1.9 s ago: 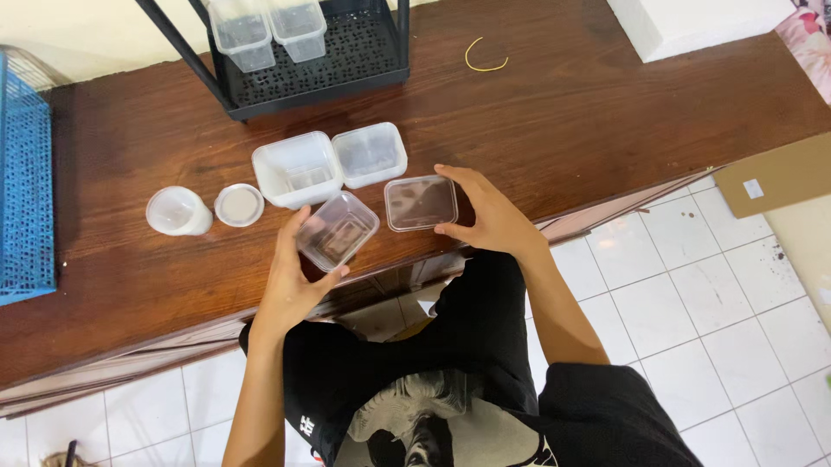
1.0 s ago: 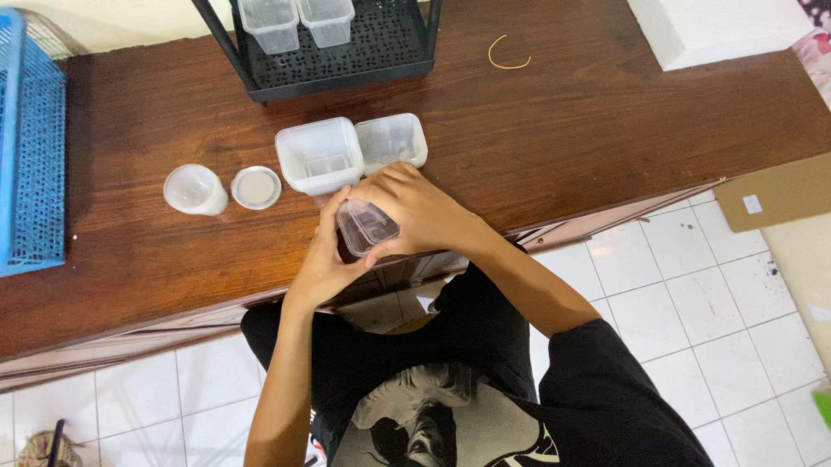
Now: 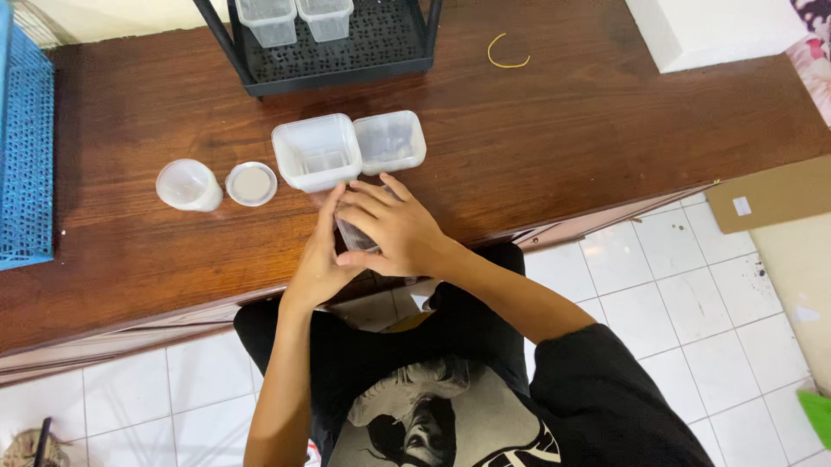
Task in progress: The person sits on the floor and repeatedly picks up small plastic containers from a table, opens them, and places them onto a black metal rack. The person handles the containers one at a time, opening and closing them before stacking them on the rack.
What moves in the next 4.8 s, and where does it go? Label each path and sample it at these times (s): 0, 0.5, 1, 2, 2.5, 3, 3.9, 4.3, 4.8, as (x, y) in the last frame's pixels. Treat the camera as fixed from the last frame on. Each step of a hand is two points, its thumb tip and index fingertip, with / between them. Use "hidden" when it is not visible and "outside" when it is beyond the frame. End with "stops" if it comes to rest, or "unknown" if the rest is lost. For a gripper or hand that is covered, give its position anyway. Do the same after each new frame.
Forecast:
clear rectangular plastic container: (364, 230) (378, 223) (381, 222) (401, 17) outside outside (373, 20) stops
clear rectangular plastic lid: (364, 227) (379, 219) (383, 219) (407, 8) outside outside outside hidden hidden
clear rectangular plastic container: (316, 150) (316, 150) (316, 150) (316, 150) (316, 150) (316, 150) (316, 150) (328, 138) (322, 125)
left hand: (373, 257)/(339, 180) (382, 249)/(356, 191) (347, 225)/(352, 194) (379, 13)/outside (384, 12)/outside (373, 36)/outside (369, 138)/(352, 62) (348, 173)/(338, 93) (346, 164)/(339, 80)
right hand: (343, 256)/(342, 212) (405, 196)/(390, 182) (406, 198)/(392, 189) (392, 71)/(423, 19) (386, 24)/outside (389, 26)/outside (388, 150)/(385, 97) (395, 163)/(400, 101) (400, 165)/(403, 101)

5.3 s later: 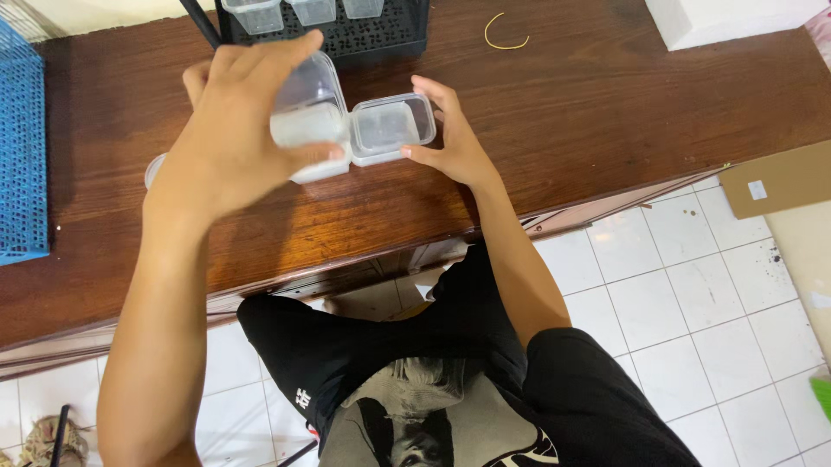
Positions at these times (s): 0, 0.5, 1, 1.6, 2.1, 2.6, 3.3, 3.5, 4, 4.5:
clear rectangular plastic container: (299, 104) (371, 210) (362, 206) (362, 219) (355, 219) (367, 210) (367, 213) (368, 214) (369, 220) (353, 202)
clear rectangular plastic lid: (392, 123) (456, 175) (427, 187) (357, 216) (355, 216) (367, 208) (367, 209) (368, 210) (369, 217) (353, 198)
left hand: (333, 166)/(315, 44) (393, 242)/(383, 184) (392, 258)/(335, 190) (371, 249)/(313, 196) (327, 228)/(316, 192) (330, 220)/(325, 187) (333, 216)/(325, 186) (321, 200)/(337, 193) (333, 188)/(341, 198) (334, 200)/(325, 180)
right hand: (402, 154)/(416, 81) (458, 205)/(469, 133) (428, 226)/(418, 148) (367, 253)/(330, 217) (353, 222)/(333, 207) (378, 198)/(368, 169) (405, 172)/(374, 172) (397, 172)/(371, 176) (381, 175)/(367, 184) (367, 202)/(362, 162)

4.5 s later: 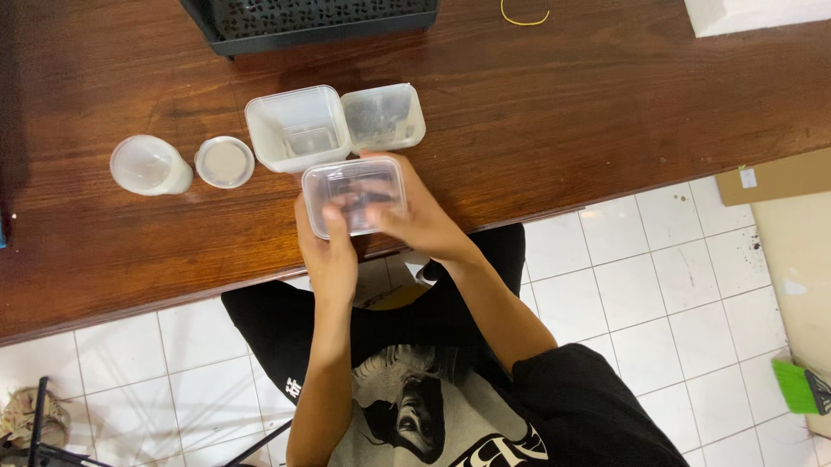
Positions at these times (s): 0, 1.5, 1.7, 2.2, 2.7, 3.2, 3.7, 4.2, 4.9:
clear rectangular plastic container: (355, 201) outside outside outside outside stops
clear rectangular plastic lid: (355, 197) outside outside outside outside stops
left hand: (336, 203)/(324, 177) (278, 16)/outside (278, 34)/outside (283, 38)/outside outside (357, 3)/outside (355, 2)/outside (355, 8)/outside (299, 101)/(275, 40)
right hand: (375, 211)/(366, 160) (323, 25)/outside (309, 31)/outside (303, 19)/outside outside outside outside outside (371, 43)/(367, 19)

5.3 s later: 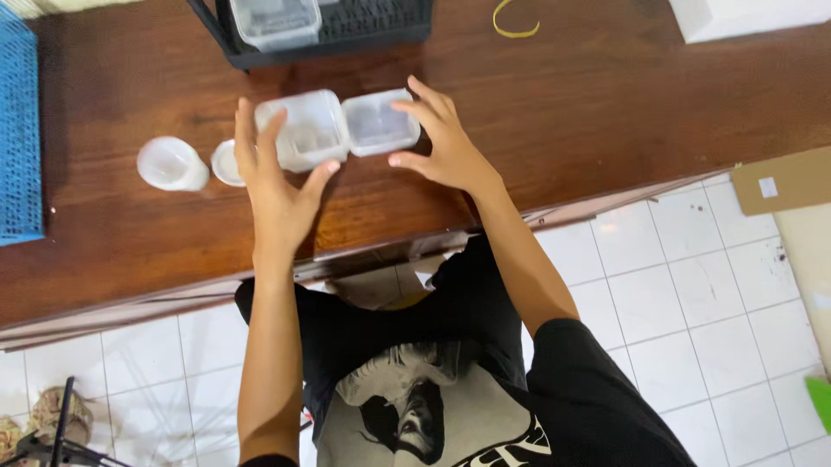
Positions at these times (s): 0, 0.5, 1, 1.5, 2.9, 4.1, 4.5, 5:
clear rectangular plastic container: (304, 130) (308, 138) (280, 123) (346, 220) (356, 208) (364, 212) (349, 202) (346, 196)
clear rectangular plastic lid: (380, 121) (382, 128) (404, 111) (410, 196) (356, 204) (365, 208) (349, 198) (347, 192)
left hand: (341, 168)/(286, 115) (325, 174)/(287, 97) (315, 179)/(235, 84) (367, 255)/(317, 191) (362, 245)/(322, 180) (326, 203)/(341, 194) (309, 201)/(324, 185) (328, 211)/(326, 189)
right hand: (393, 163)/(395, 109) (396, 157)/(402, 102) (420, 149)/(439, 85) (427, 232)/(423, 146) (374, 184)/(375, 158) (378, 171)/(366, 184) (382, 183)/(364, 169) (369, 213)/(365, 162)

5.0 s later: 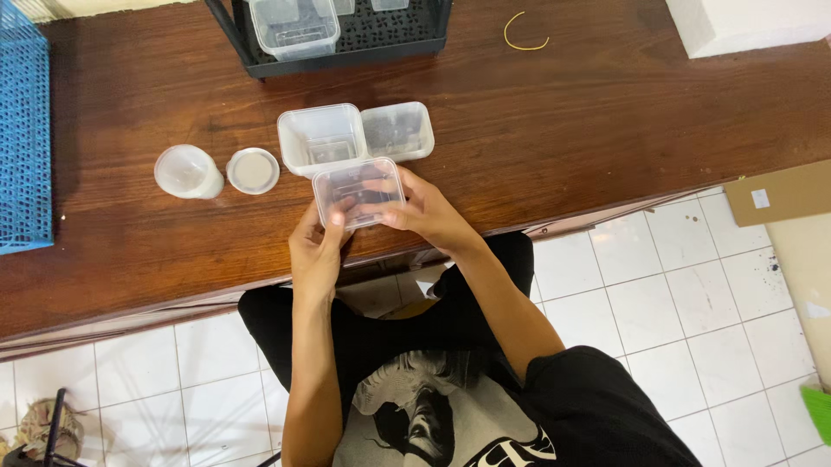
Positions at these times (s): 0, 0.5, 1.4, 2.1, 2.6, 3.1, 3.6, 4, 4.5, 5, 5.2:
clear rectangular plastic container: (358, 196) (364, 200) (369, 195) (393, 144) (394, 9) stops
clear rectangular plastic lid: (358, 192) (364, 196) (369, 191) (394, 139) (395, 2) stops
left hand: (340, 212)/(336, 189) (344, 219)/(334, 188) (337, 204)/(330, 183) (372, 172)/(350, 147) (379, 35)/(356, 37) (384, 75)/outside (360, 64)/outside (359, 67)/outside (360, 64)/outside (357, 69)/outside (359, 69)/outside
right hand: (385, 214)/(377, 162) (405, 176)/(377, 168) (398, 196)/(387, 160) (411, 181)/(427, 117) (399, 53)/outside (398, 43)/outside (403, 47)/outside stops

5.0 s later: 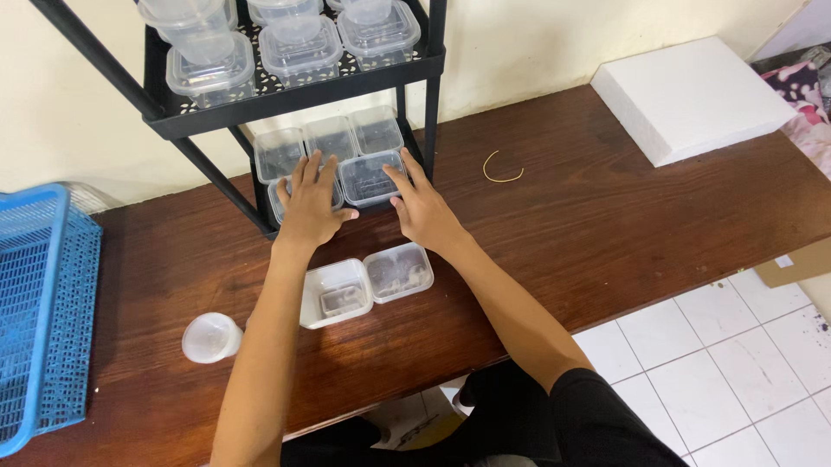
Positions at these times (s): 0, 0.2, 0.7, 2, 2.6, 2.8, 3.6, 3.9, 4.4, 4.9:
clear rectangular plastic container: (335, 293) (335, 293) (335, 293) (324, 279) (366, 365) (365, 353) (366, 345) (375, 346) stops
clear rectangular plastic lid: (397, 271) (397, 271) (397, 271) (397, 269) (439, 308) (440, 310) (417, 304) (404, 317) (378, 347) (375, 347)
left hand: (355, 218)/(332, 159) (356, 220)/(334, 160) (355, 293)/(332, 228) (343, 315)/(319, 234) (383, 405)/(366, 329) (383, 408)/(361, 328) (374, 374)/(327, 327) (387, 377)/(331, 327) (383, 378)/(336, 330) (371, 373)/(335, 330)
right hand: (393, 199)/(386, 166) (393, 200)/(387, 167) (394, 235)/(392, 201) (410, 292)/(404, 239) (457, 341)/(447, 283) (460, 348)/(449, 276) (440, 326)/(425, 286) (410, 335)/(399, 300) (357, 398)/(354, 373) (356, 396)/(350, 377)

